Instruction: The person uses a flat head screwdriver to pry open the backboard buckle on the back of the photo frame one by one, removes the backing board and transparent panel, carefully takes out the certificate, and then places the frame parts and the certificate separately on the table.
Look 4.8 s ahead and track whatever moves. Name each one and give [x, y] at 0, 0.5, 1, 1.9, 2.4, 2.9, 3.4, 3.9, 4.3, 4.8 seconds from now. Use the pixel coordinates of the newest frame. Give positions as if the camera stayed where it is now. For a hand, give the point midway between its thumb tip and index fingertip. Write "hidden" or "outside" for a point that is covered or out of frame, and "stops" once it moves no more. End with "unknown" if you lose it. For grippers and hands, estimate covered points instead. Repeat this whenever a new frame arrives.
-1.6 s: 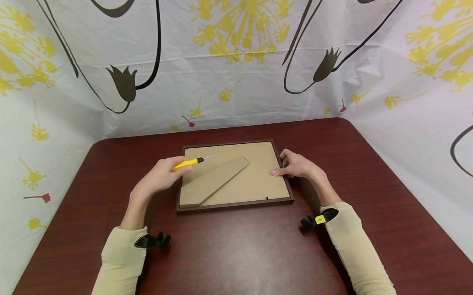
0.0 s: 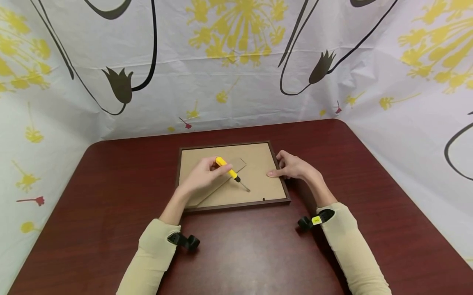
yellow-handled screwdriver: [233, 174] [244, 171] [247, 174] [255, 175] [261, 177] [261, 180] [264, 184] [260, 181] [254, 171] [235, 166]
left hand: [234, 170] [245, 166] [248, 165] [259, 165] [266, 171] [268, 179] [271, 186] [266, 179] [259, 165] [240, 158]

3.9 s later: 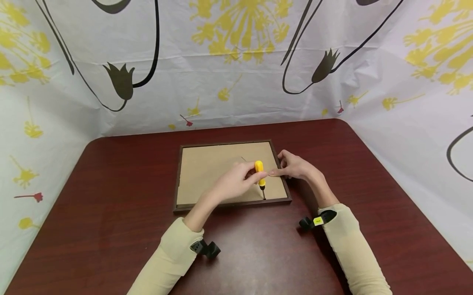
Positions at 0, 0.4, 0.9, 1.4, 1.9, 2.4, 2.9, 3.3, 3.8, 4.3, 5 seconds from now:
yellow-handled screwdriver: [262, 180] [256, 170] [238, 165] [209, 168] [191, 175] [167, 181] [159, 200] [157, 204] [156, 206] stops
left hand: [268, 178] [261, 165] [242, 157] [215, 158] [196, 159] [174, 168] [167, 186] [165, 193] [164, 195] [163, 192] [171, 172]

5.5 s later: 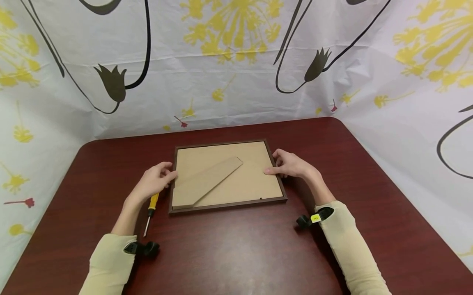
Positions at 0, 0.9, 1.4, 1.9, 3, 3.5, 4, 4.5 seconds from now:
brown backing board with stand: [227, 174] [227, 174] [227, 174] [226, 174] [232, 169] [236, 171] stops
right hand: [274, 165] [273, 156] [257, 158] [235, 165] [239, 161] [245, 158] [258, 156] [278, 156]

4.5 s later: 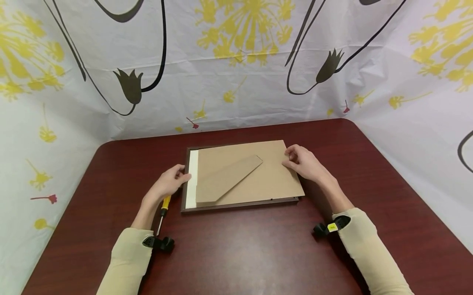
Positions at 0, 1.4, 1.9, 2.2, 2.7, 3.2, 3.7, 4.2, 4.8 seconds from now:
brown backing board with stand: [247, 171] [264, 166] [282, 160] [295, 154] [323, 149] [348, 148] [359, 152] [356, 152] [349, 150]
right hand: [289, 158] [309, 156] [332, 156] [346, 156] [373, 161] [396, 168] [401, 173] [383, 177] [374, 178]

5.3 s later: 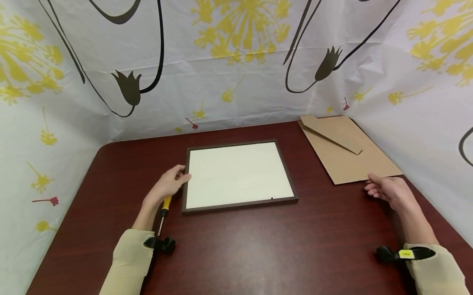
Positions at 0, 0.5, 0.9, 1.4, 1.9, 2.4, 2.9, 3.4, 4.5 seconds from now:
right hand: [370, 178] [372, 177] [367, 172] [343, 167] [320, 159] [301, 154] [282, 151] [276, 150] [270, 153]

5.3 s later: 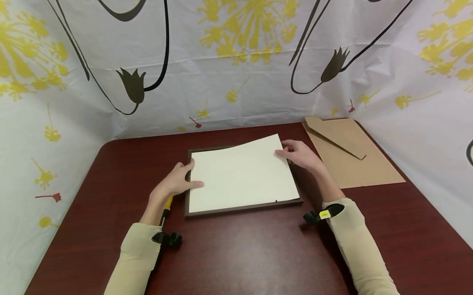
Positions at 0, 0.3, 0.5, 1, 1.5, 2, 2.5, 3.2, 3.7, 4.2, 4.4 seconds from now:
cream paper certificate: [242, 173] [243, 170] [245, 166] [239, 163] [239, 167] [231, 171] [227, 171] [233, 172] [229, 168] [222, 151] [220, 146]
left hand: [202, 171] [201, 169] [200, 165] [204, 153] [224, 157] [243, 166] [244, 164] [238, 161] [228, 156] [209, 149] [198, 146]
right hand: [282, 150] [286, 152] [286, 145] [282, 138] [270, 144] [250, 159] [245, 159] [241, 160] [249, 152] [257, 143] [260, 140]

